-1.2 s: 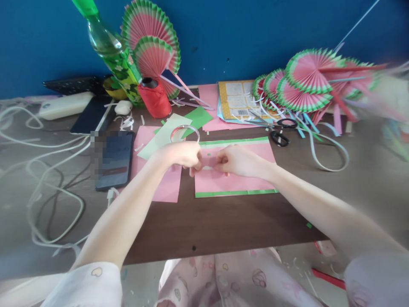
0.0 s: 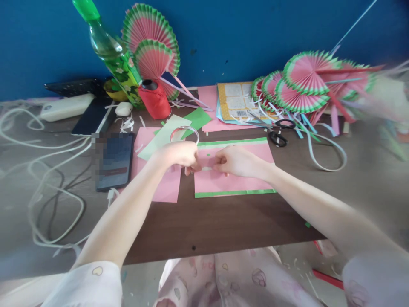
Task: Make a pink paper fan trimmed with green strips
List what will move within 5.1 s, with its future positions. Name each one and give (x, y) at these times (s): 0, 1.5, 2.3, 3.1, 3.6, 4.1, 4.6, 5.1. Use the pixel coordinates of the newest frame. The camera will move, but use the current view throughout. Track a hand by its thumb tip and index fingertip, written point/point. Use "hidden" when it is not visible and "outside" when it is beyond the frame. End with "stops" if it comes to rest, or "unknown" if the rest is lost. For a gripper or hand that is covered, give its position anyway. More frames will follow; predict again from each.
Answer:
roll of double-sided tape: (185, 138) (185, 138) (186, 139) (210, 134) (211, 130) (214, 132) (215, 132) (218, 133)
left hand: (199, 171)/(194, 175) (198, 170)/(190, 173) (186, 149)/(184, 146) (210, 149)/(208, 147) (210, 150)/(213, 149) (213, 142)/(216, 146) (205, 132)/(216, 132) (212, 132)/(224, 128)
right hand: (219, 168)/(223, 172) (224, 167)/(232, 167) (223, 154)/(228, 161) (213, 137)/(214, 115) (216, 138)/(218, 127) (226, 125)/(233, 125) (230, 117)/(240, 121) (237, 121)/(244, 125)

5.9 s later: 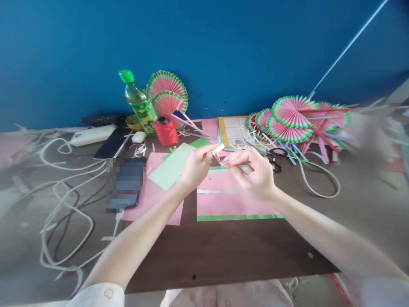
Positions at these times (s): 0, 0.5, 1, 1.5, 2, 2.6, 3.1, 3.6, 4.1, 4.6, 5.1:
roll of double-sided tape: (215, 153) (187, 157) (185, 160) stops
long piece of white tape: (225, 165) (218, 163) (221, 160) (229, 167) (237, 179) (245, 189) (245, 190) (246, 190) (246, 190) (250, 189) (249, 192)
left hand: (209, 153)/(221, 151) (189, 162)/(197, 161) (212, 166)/(211, 172) (218, 168)/(218, 172) (225, 179)/(225, 182) (234, 187)/(231, 192) (235, 189)/(231, 194) (234, 189)/(232, 193) (235, 189)/(230, 191) (234, 189)/(224, 187) (236, 188)/(224, 188)
right hand: (227, 167)/(235, 171) (230, 152)/(239, 155) (230, 155)/(238, 156) (234, 162)/(245, 159) (248, 181)/(250, 175) (258, 190)/(258, 184) (258, 193)/(259, 185) (258, 196)/(259, 186) (259, 191)/(260, 186) (262, 191)/(270, 183) (243, 191)/(255, 185)

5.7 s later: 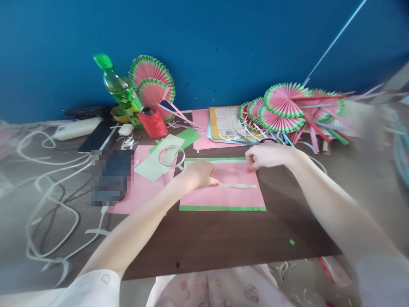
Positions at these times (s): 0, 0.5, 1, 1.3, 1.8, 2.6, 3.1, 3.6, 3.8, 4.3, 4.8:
roll of double-sided tape: (172, 157) (172, 157) (190, 152) (202, 149) (209, 152) (212, 152) (213, 151) (212, 151) (212, 151) (213, 155) (214, 154)
thin pale green paper strip: (220, 185) (212, 183) (209, 182) stops
left hand: (218, 183)/(207, 183) (202, 170)/(193, 176) unknown
right hand: (248, 172)/(255, 167) (230, 183)/(239, 177) (228, 167)/(229, 164) (217, 156)/(213, 149) (217, 156)/(206, 151) (217, 157)/(213, 158) (218, 154)/(219, 155) (221, 154)/(222, 159) (222, 154)/(222, 159) (222, 155)/(221, 158) (222, 157)/(230, 156)

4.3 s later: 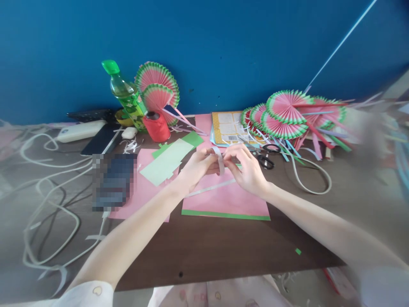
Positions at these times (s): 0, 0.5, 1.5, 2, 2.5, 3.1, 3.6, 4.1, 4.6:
roll of double-sided tape: (219, 160) (219, 159) (220, 160) (215, 159) (197, 160) (179, 161) stops
thin pale green paper strip: (213, 187) (213, 187) (213, 187) (213, 187) (213, 187) (213, 187) (202, 188) (200, 188) (195, 190)
short piece of white tape: hidden hidden hidden (222, 155) (220, 157) (228, 146) hidden hidden hidden
left hand: (222, 156)/(219, 157) (224, 163)/(222, 158) (225, 163)/(235, 160) (215, 159)/(226, 160) (204, 154)/(204, 158) (218, 170)/(215, 170) (197, 186)/(203, 177) (227, 175)/(227, 177) (230, 177)/(227, 179)
right hand: (227, 161)/(226, 163) (227, 162)/(235, 162) (227, 159)/(239, 151) (231, 151)/(240, 146) (228, 156)/(232, 153) (231, 152)/(234, 149) (233, 176)/(236, 171) (235, 170)/(236, 170) (235, 168)/(235, 170)

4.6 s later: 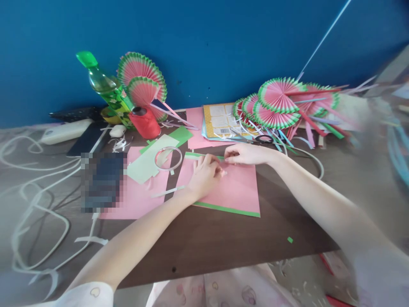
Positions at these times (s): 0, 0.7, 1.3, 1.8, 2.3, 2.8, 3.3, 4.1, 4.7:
thin pale green paper strip: (187, 187) (186, 187) (186, 187) (186, 187) (187, 186) (189, 185) (187, 183) (184, 180) (218, 175)
right hand: (227, 162)/(228, 164) (225, 162)/(228, 164) (232, 168)/(230, 168) (231, 170)/(230, 170) (230, 171)/(231, 170) (231, 171)/(231, 170) (229, 172)/(232, 169) (222, 175)/(230, 169) (226, 173)/(225, 170)

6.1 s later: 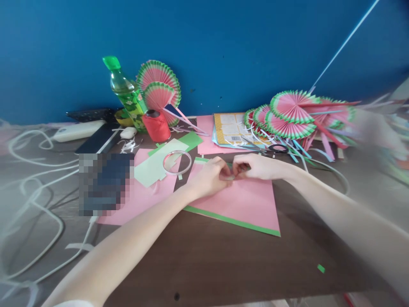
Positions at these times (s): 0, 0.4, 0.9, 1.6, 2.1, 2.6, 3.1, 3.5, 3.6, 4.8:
thin pale green paper strip: (229, 180) (227, 172) (199, 185) (226, 161) (225, 162) (225, 161) (225, 162) (225, 163) (225, 163) (225, 159)
left hand: (231, 181)/(228, 177) (222, 174)/(225, 173) (227, 161)/(227, 168) (226, 163)/(227, 164) (223, 164)/(229, 163) (223, 164)/(229, 164) (223, 165)/(229, 165) (222, 166)/(230, 164) (223, 166)/(230, 164) (224, 160)/(226, 163)
right hand: (237, 178)/(237, 176) (231, 171)/(231, 172) (233, 161)/(227, 164) (231, 160)/(228, 163) (230, 162)/(226, 166) (230, 162)/(227, 166) (229, 163)/(227, 168) (230, 165)/(227, 168) (231, 165)/(227, 168) (258, 144)/(253, 139)

